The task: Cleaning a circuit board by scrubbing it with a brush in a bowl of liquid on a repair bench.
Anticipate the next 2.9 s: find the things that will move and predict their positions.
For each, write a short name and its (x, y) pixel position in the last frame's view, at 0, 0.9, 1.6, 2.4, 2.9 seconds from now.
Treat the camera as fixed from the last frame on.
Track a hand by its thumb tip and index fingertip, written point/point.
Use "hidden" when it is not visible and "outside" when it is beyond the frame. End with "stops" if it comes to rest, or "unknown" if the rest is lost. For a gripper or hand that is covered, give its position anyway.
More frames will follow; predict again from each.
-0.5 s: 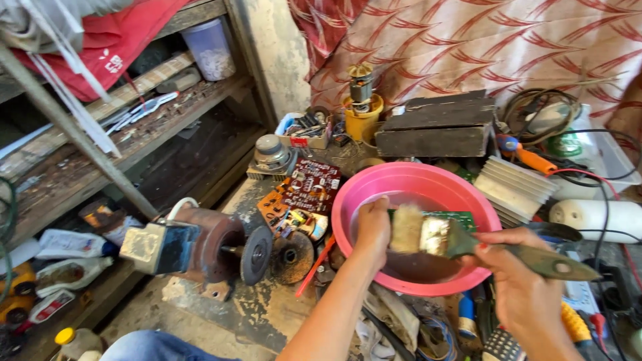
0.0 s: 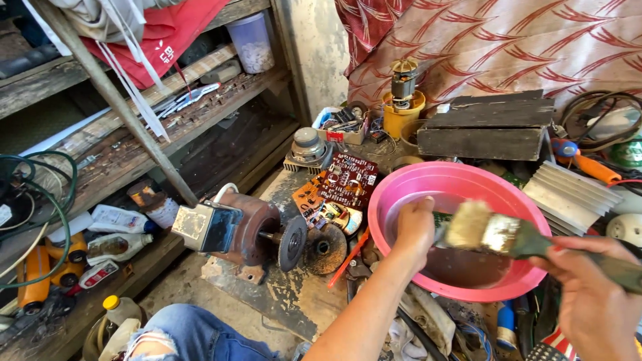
green-handled paintbrush: (547, 248) (559, 249) (525, 253) (520, 249) (541, 244)
green circuit board: (446, 225) (448, 228) (473, 224) (477, 224) (444, 223)
left hand: (426, 199)/(437, 213) (426, 198)/(429, 199) (423, 201)/(431, 214) (426, 201)/(432, 209) (432, 202)/(442, 218)
right hand: (554, 252)/(554, 247) (551, 248)/(560, 245) (525, 251)/(529, 239) (525, 254)/(525, 244) (552, 248)/(553, 241)

